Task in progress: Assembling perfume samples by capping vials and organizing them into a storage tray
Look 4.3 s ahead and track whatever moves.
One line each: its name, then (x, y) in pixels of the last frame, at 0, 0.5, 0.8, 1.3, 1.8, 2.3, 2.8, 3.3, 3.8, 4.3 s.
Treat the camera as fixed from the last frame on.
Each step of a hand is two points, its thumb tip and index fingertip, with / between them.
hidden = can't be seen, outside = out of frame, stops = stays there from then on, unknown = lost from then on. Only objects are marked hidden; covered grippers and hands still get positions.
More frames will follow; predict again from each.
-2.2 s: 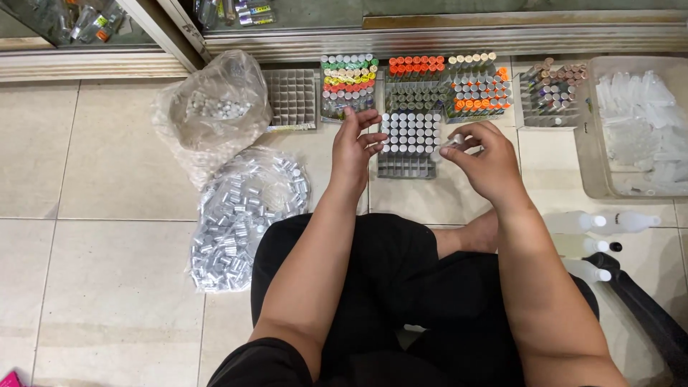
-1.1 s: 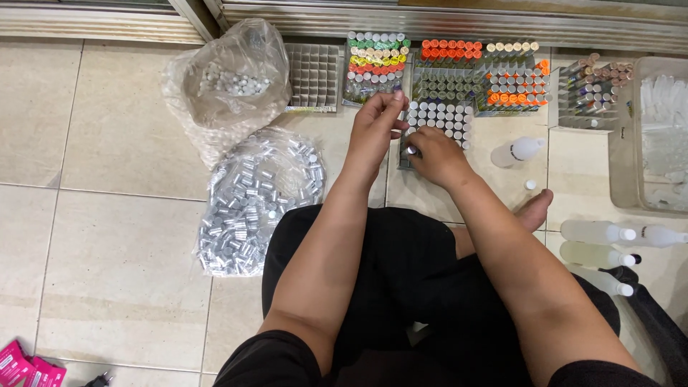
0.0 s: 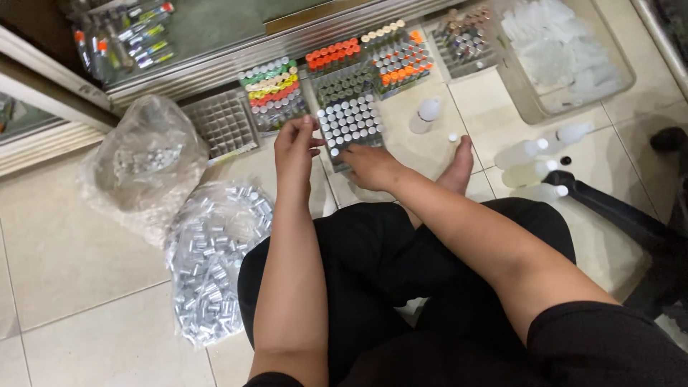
clear glass vial: hidden hidden hidden hidden hidden hidden hidden (492, 46) (405, 105) (372, 104)
left hand: (307, 117)/(313, 122) (324, 121)/(328, 127) (351, 130)/(351, 132) (418, 135)/(417, 133) (500, 107)/(500, 106) (506, 108)/(505, 106) (494, 117)/(492, 114) (457, 111)/(443, 94) (409, 112)/(409, 102) (388, 107)/(385, 94)
right hand: (350, 175)/(339, 158) (367, 169)/(356, 153) (445, 137)/(440, 131) (550, 90)/(549, 89) (574, 41)/(559, 38) unknown

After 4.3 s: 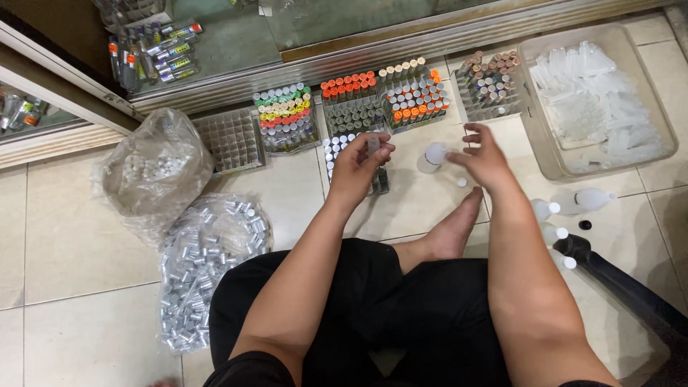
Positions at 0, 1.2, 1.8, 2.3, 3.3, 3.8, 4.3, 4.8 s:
clear glass vial: (373, 145) (381, 147) (381, 151) (381, 153) (384, 154) stops
open white plastic bottle: (433, 157) (432, 129) (418, 136) (425, 134) (428, 134) stops
left hand: (389, 151)/(388, 136) (395, 146)/(395, 151) (399, 148)/(392, 160) (401, 149)/(393, 161) (403, 152)/(394, 161) stops
right hand: (448, 156)/(468, 129) (415, 146)/(430, 108) (413, 150)/(413, 109) (423, 143)/(415, 107) (427, 140)/(418, 109) (431, 141)/(419, 110) (433, 139)/(419, 109) (437, 145)/(420, 110)

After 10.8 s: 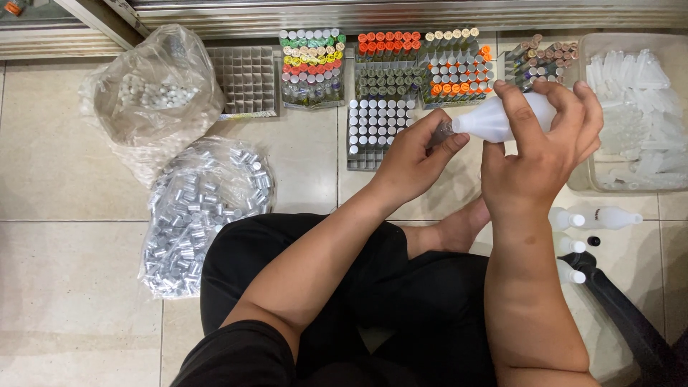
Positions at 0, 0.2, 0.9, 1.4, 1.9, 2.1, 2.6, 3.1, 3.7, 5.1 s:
clear glass vial: (442, 132) (442, 132) (443, 131) (441, 128) (429, 127) (417, 119) (402, 117) (337, 153) (169, 203) (130, 170)
open white plastic bottle: (503, 117) (503, 117) (503, 118) (479, 123) (500, 117) (489, 128) (475, 137) stops
left hand: (467, 136)/(447, 144) (466, 135)/(445, 145) (466, 135)/(445, 145) (468, 136)/(449, 140) (451, 129)/(442, 131) (431, 123)/(431, 128) (420, 119)/(419, 122) (356, 155)/(355, 157) (189, 199)/(191, 200) (146, 164)/(142, 156)
right hand: (503, 131)/(499, 84) (505, 132)/(498, 85) (505, 139)/(500, 84) (462, 142)/(479, 92) (475, 134)/(498, 104) (470, 140)/(488, 114) (461, 153)/(474, 123) (512, 140)/(520, 118) (404, 145)/(420, 158) (167, 111)/(146, 89)

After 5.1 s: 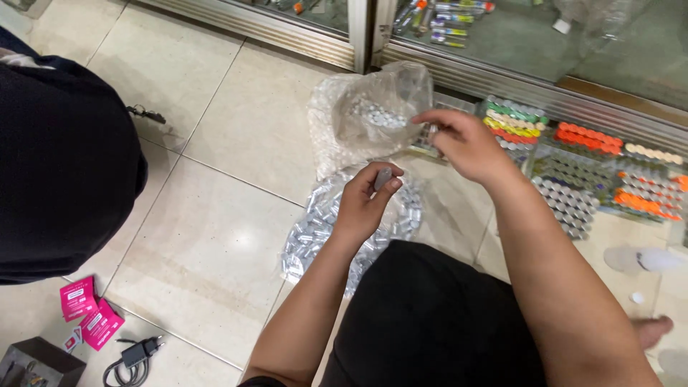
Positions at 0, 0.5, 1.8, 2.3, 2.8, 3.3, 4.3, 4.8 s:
clear glass vial: (383, 180) (558, 260) (641, 295) (630, 300) (636, 316) (653, 314) (641, 291) (617, 260)
small white roller plug: (433, 130) (632, 278) (671, 305) (651, 307) (658, 326) (678, 320) (651, 285) (624, 253)
left hand: (400, 180)/(400, 172) (584, 272)/(586, 264) (658, 311)/(652, 305) (649, 313)/(646, 303) (656, 328)/(647, 318) (661, 325)/(663, 322) (646, 300)/(646, 302) (623, 272)/(629, 263)
right hand: (432, 144)/(420, 120) (637, 285)/(627, 259) (678, 308)/(675, 312) (663, 310)/(654, 310) (674, 335)/(668, 332) outside (683, 311)/(669, 313) outside

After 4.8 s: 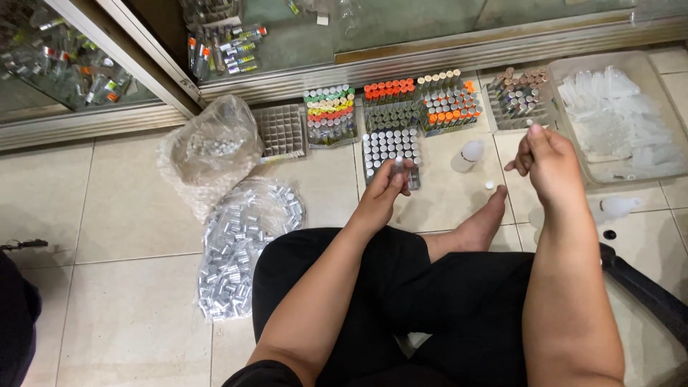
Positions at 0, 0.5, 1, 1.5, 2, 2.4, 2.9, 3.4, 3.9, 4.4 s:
clear glass vial: (398, 168) (393, 167) (338, 178) (226, 212) (202, 217) (197, 221) (208, 220) (256, 204) (352, 177) (375, 184)
small white roller plug: (399, 160) (393, 160) (340, 168) (226, 203) (204, 209) (198, 213) (207, 212) (257, 193) (359, 164) hidden
silver metal cap: hidden hidden hidden hidden hidden hidden hidden (277, 171) (360, 168) (378, 176)
left hand: (401, 174)/(410, 165) (396, 174)/(404, 167) (343, 181)/(346, 169) (236, 212)/(232, 199) (213, 217)/(206, 205) (208, 220)/(203, 209) (218, 219)/(214, 209) (264, 209)/(265, 195) (362, 186)/(358, 165) (388, 190)/(378, 171)
right hand: (531, 126)/(526, 154) (514, 153)/(504, 148) (420, 186)/(415, 179) (267, 224)/(269, 221) (255, 220)/(267, 219) (262, 222)/(269, 216) (255, 225)/(266, 220) (282, 177)/(272, 166) (362, 171)/(349, 160) (383, 175)/(386, 158)

